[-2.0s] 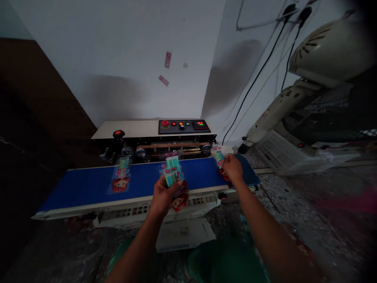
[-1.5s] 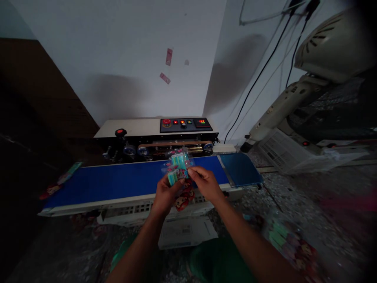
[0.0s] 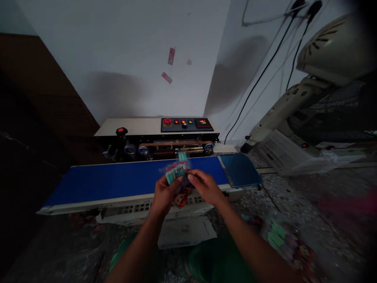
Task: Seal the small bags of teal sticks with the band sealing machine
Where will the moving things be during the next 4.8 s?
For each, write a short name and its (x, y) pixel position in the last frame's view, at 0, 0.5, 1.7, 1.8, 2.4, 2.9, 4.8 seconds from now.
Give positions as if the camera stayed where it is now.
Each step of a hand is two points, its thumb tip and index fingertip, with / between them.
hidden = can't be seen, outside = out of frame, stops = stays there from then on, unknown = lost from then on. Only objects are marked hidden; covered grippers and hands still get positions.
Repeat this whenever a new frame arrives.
small bunch of bagged teal sticks: (176, 182) (177, 183) (217, 164) (220, 163) (204, 165) (204, 165) hidden
small bag of teal sticks: (181, 175) (211, 164) (153, 171) (153, 171) (153, 171) hidden hidden
left hand: (183, 178)/(182, 173) (182, 178)/(180, 170) (179, 178)/(179, 165) (180, 178)/(180, 166) (182, 178)/(183, 167) (111, 235)/(119, 228) outside
right hand: (191, 175)/(186, 173) (219, 160)/(215, 163) unknown

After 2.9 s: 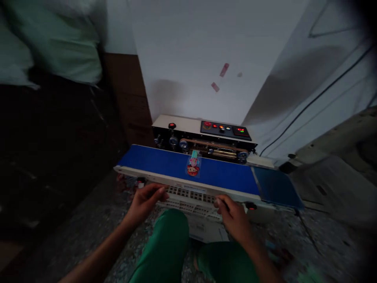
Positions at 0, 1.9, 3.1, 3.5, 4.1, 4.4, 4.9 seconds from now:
clear plastic bin: hidden (86, 251) (83, 263) stops
handful of bagged teal sticks: hidden hidden (105, 256) (101, 239) (167, 258) outside outside
left hand: (164, 190)/(167, 190) outside/(91, 281) (95, 259)/(93, 256) (77, 246)/(83, 244) outside/(126, 281) outside outside/(163, 272)

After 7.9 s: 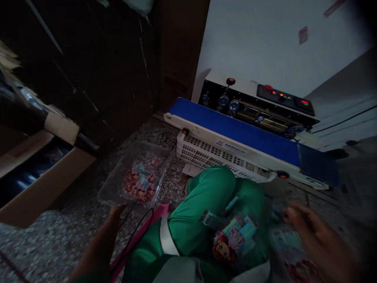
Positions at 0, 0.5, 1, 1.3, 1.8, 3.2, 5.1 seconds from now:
clear plastic bin: (137, 177) (150, 157) (159, 144) stops
large bunch of bagged teal sticks: hidden hidden hidden hidden hidden (302, 251) (293, 251)

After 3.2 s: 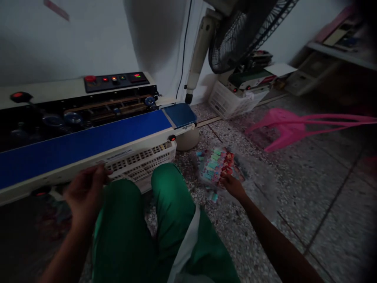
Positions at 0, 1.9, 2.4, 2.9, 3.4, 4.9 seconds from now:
large bunch of bagged teal sticks: (213, 176) (216, 177) (225, 175) (218, 153) (206, 117) (153, 110)
left hand: (104, 173)/(106, 168) (145, 161)/(143, 158) (146, 161)/(144, 159) (201, 158)/(198, 154) (209, 118)/(202, 107) (154, 117)/(154, 117)
right hand: (222, 180)/(221, 180) (213, 179)/(211, 172) (223, 176)/(221, 170) unknown

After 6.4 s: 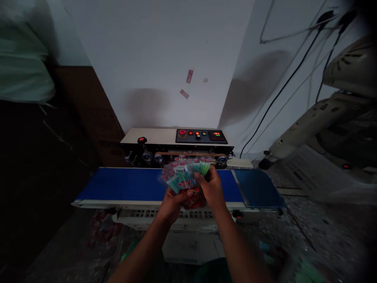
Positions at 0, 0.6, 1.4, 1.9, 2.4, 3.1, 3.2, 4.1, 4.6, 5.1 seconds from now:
large bunch of bagged teal sticks: (184, 179) (186, 179) (184, 183) (184, 181) (185, 182) (190, 184) (192, 184) (189, 186) (190, 185) (187, 182)
small bag of green sticks: (203, 170) (225, 163) (225, 169) (193, 172) (144, 176) hidden hidden hidden hidden hidden
small bag of teal sticks: hidden hidden hidden (186, 178) (208, 171) (241, 177) (235, 176) (161, 177) (161, 177) hidden
small bag of teal sticks: hidden hidden hidden hidden hidden hidden hidden (236, 171) (223, 171) (188, 173)
left hand: (193, 192)/(191, 183) (193, 190)/(191, 183) (192, 194)/(191, 193) (194, 194)/(191, 184) (198, 196)/(191, 184) (196, 196)/(191, 187) (198, 197)/(192, 188) (196, 197)/(190, 186) (197, 199)/(194, 190) (194, 195)/(189, 183)
right hand: (199, 173)/(200, 169) (234, 167)/(225, 164) (234, 166)/(234, 169) (198, 178)/(196, 176) (221, 171)/(217, 171) (249, 174)/(251, 175) (242, 171)/(244, 172) (243, 166)/(238, 166) (232, 167)/(232, 167) (206, 176)/(204, 177)

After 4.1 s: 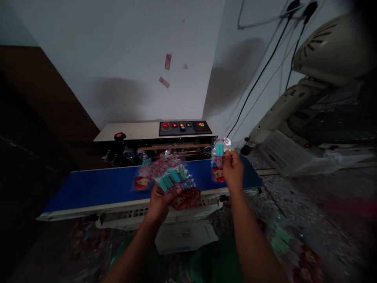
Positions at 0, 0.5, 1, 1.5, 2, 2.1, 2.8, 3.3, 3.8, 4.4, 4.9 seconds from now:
small bag of teal sticks: (220, 160) (208, 161) (174, 167) (117, 176) hidden hidden hidden hidden hidden hidden hidden
small bag of teal sticks: hidden hidden hidden (226, 167) (202, 168) (192, 166) (192, 166) (192, 166) hidden hidden hidden
small bag of green sticks: hidden hidden hidden hidden hidden hidden (188, 171) (223, 161) (207, 162) (164, 169) (110, 177)
small bag of teal sticks: hidden hidden hidden hidden hidden hidden hidden hidden hidden (216, 161) (209, 162)
right hand: (226, 154)/(221, 154) (216, 156)/(216, 157) (192, 168)/(189, 169) (231, 155)/(230, 155) (206, 153)/(204, 154) (197, 160)/(193, 160) (193, 165)/(193, 167) (229, 152)/(226, 154) (213, 153)/(214, 154) (223, 154)/(220, 155) (214, 155)/(216, 156)

